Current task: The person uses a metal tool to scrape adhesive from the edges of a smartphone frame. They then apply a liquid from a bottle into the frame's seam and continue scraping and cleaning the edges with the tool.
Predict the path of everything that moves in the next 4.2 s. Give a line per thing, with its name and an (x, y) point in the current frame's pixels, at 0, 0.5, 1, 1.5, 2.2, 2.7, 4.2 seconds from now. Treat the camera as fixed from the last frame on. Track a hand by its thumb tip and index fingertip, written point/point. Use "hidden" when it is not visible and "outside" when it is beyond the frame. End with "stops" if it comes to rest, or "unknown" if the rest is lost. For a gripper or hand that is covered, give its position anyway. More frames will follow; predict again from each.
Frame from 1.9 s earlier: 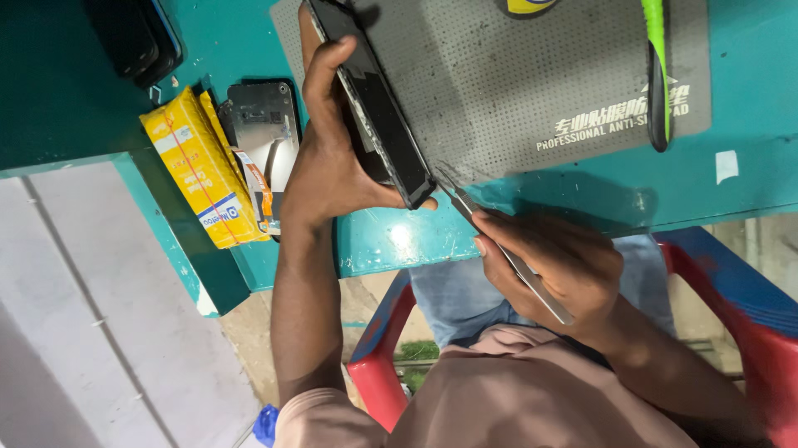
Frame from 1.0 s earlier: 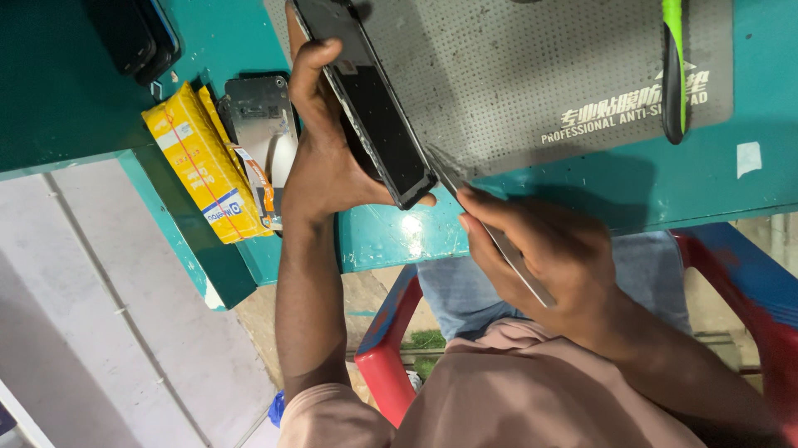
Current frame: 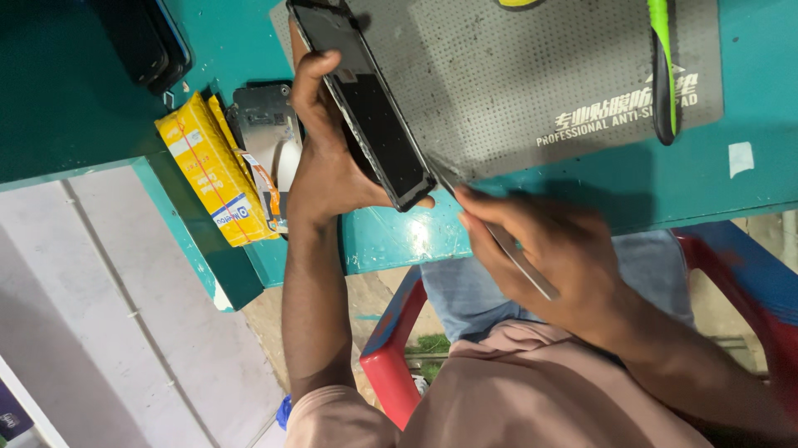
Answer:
black and silver smartphone frame: (363, 101) (367, 104) (369, 98) (362, 99) (314, 132) (288, 170) (353, 221)
metal tweezers: (493, 229) (502, 230) (510, 241) (495, 221) (470, 138) stops
green and black toothbrush: (661, 37) (661, 37) (661, 37) (661, 37) (661, 37) outside (560, 102)
left hand: (434, 206)/(321, 61) (433, 206)/(325, 65) (437, 204)/(327, 61) (436, 200)/(322, 65) (414, 228)/(251, 86) (406, 269)/(193, 128) (324, 208)/(335, 89)
right hand: (462, 224)/(463, 191) (471, 229)/(471, 198) (475, 235)/(476, 208) (468, 223)/(472, 196) (563, 142)/(507, 99) (788, 54)/outside (516, 175)/(443, 185)

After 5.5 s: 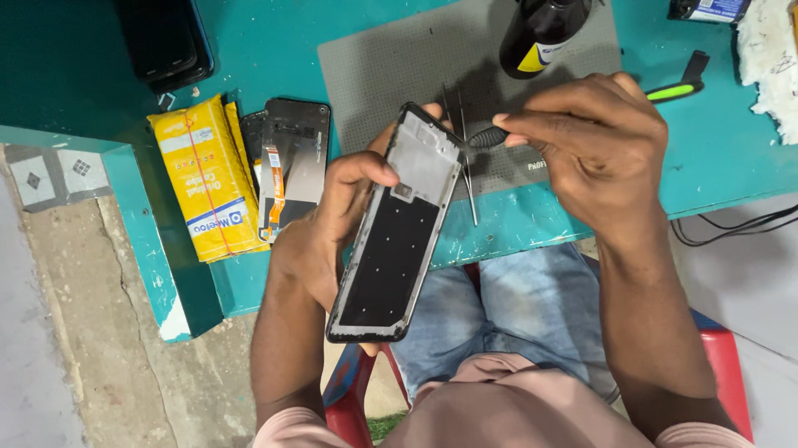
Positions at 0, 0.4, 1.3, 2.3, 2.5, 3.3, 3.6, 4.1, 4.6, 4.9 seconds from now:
black and silver smartphone frame: (398, 224) (408, 219) (408, 207) (382, 192) (370, 167) (355, 71) (370, 121) (364, 136) (351, 184) (384, 192)
green and black toothbrush: (586, 109) (602, 125) (571, 162) (545, 117) (526, 104) (501, 111) (492, 113) stops
dark bottle with yellow label: (544, 32) (544, 32) (544, 32) (544, 32) (544, 32) (544, 32) (544, 32) outside (672, 9) (672, 9)
left hand: (403, 251)/(418, 136) (384, 338)/(401, 158) (380, 336)/(388, 162) (380, 317)/(354, 129) (387, 280)/(333, 103) (371, 149)/(322, 5) (401, 201)/(326, 48) (389, 239)/(324, 67) (317, 303)/(363, 87) (342, 303)/(386, 90)
right hand: (544, 134)/(507, 119) (550, 135)/(530, 118) (552, 180)/(515, 162) (489, 118)/(468, 96) (448, 119)/(437, 104) (422, 69)/(418, 59) (510, 85)/(552, 60) (596, 23)/outside (484, 154)/(539, 98) (446, 165)/(436, 163)

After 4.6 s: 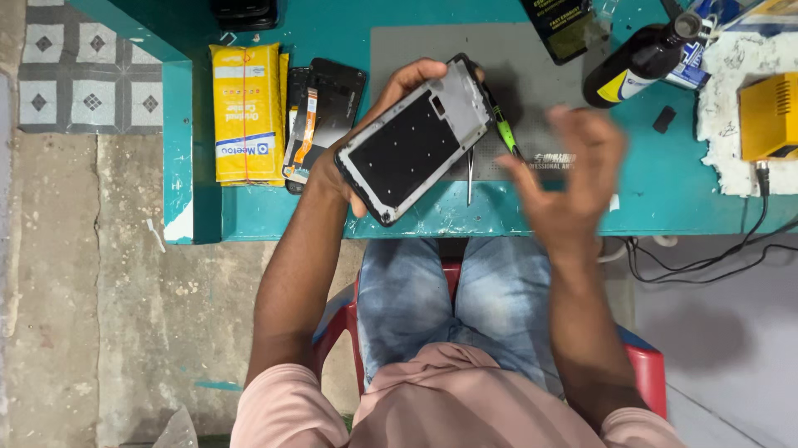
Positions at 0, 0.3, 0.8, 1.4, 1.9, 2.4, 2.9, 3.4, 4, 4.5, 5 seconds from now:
black and silver smartphone frame: (413, 138) (435, 152) (440, 89) (362, 110) (382, 116) (385, 116) (395, 109) (385, 104) stops
dark bottle with yellow label: (636, 66) (636, 66) (636, 66) (636, 66) (630, 47) (531, 39) (533, 40) (532, 45) (544, 35) stops
left hand: (360, 226)/(435, 75) (379, 235)/(452, 81) (469, 178)/(436, 50) (414, 175)/(368, 45) (430, 187)/(392, 52) (433, 185)/(396, 48) (436, 181)/(405, 39) (433, 173)/(396, 35) (433, 180)/(398, 44) stops
right hand: (503, 156)/(557, 112) (477, 153)/(477, 142) (461, 139)/(470, 127) (646, 96)/(782, 43) (585, 72)/(651, 19) (528, 51)/(533, 17) (531, 54)/(533, 20) (544, 66)/(520, 31) (551, 42)/(523, 29) (548, 47)/(519, 32) (550, 46)/(520, 37)

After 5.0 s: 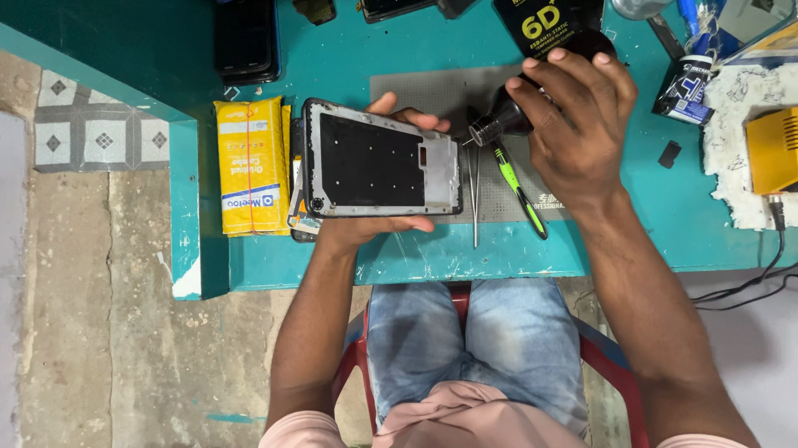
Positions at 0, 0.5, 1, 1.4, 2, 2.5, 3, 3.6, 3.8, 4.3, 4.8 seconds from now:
black and silver smartphone frame: (382, 163) (378, 162) (374, 163) (370, 161) (362, 159) (358, 154) (358, 154) (355, 154) (357, 155) (408, 137) (413, 133)
dark bottle with yellow label: (536, 95) (534, 96) (529, 104) (527, 107) (525, 112) (525, 116) (526, 117) (523, 120) (525, 120) (579, 85) (592, 90)
left hand: (432, 230)/(390, 104) (429, 231)/(386, 103) (429, 230)/(384, 103) (427, 229)/(379, 100) (425, 219)/(366, 95) (424, 213)/(358, 91) (424, 212)/(358, 93) (423, 208)/(352, 90) (423, 206)/(355, 89) (450, 191)/(406, 92) (449, 201)/(371, 78)
right hand: (543, 93)/(512, 87) (542, 95)/(511, 92) (533, 97)/(502, 99) (522, 103)/(504, 108) (524, 114)/(496, 113) (517, 111)/(494, 117) (520, 114)/(493, 116) (514, 123)/(490, 123) (515, 117)/(495, 120) (532, 103)/(597, 65) (504, 199)/(537, 169)

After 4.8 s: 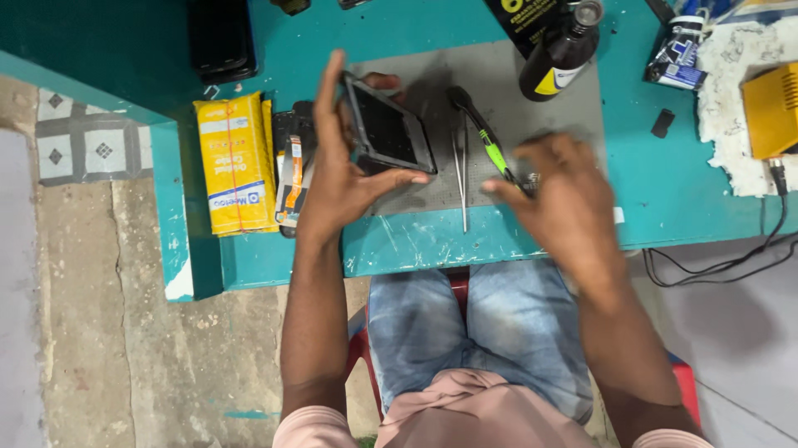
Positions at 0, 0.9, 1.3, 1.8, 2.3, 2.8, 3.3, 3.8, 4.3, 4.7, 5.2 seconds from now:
black and silver smartphone frame: (387, 123) (397, 141) (398, 143) (406, 145) (409, 141) (412, 152) (412, 153) (408, 133) stops
metal tweezers: (460, 172) (460, 172) (484, 184) (513, 187) (492, 223) (493, 224) (478, 226) (472, 218) (476, 214) (474, 211) (464, 184)
green and black toothbrush: (494, 152) (600, 131) stops
left hand: (430, 190)/(337, 70) (426, 203)/(390, 105) (423, 201)/(394, 110) (431, 204)/(404, 120) (432, 204)/(400, 110) (436, 207)/(416, 136) (438, 207)/(419, 141) (431, 199)/(404, 109) stops
right hand: (492, 183)/(524, 150) (520, 200)/(486, 166) (506, 190)/(478, 176) (488, 187)/(500, 164) (471, 219)/(477, 200) (467, 221)/(472, 201) (456, 222)/(462, 197) (454, 213)/(457, 190) (452, 199)/(456, 172) (450, 196)/(454, 169) (445, 178)/(449, 152)

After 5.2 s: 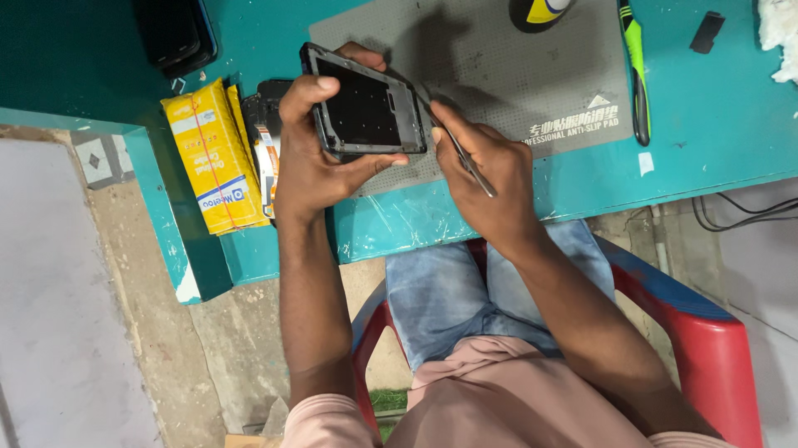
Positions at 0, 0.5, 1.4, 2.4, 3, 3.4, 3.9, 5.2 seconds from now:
metal tweezers: (455, 143) (466, 137) (478, 198) (472, 185) (463, 161) (461, 143) (461, 138) (468, 133)
left hand: (412, 170)/(336, 79) (410, 170)/(335, 81) (414, 171)/(344, 90) (418, 170)/(357, 81) (418, 169)/(359, 81) (418, 169)/(359, 81) (416, 168)/(355, 81) (415, 169)/(350, 84)
right hand: (433, 137)/(435, 104) (442, 126)/(444, 97) (459, 190)/(458, 162) (448, 175)/(447, 141) (447, 156)/(445, 124) (442, 138)/(439, 105) (444, 132)/(443, 100) (446, 124)/(447, 95)

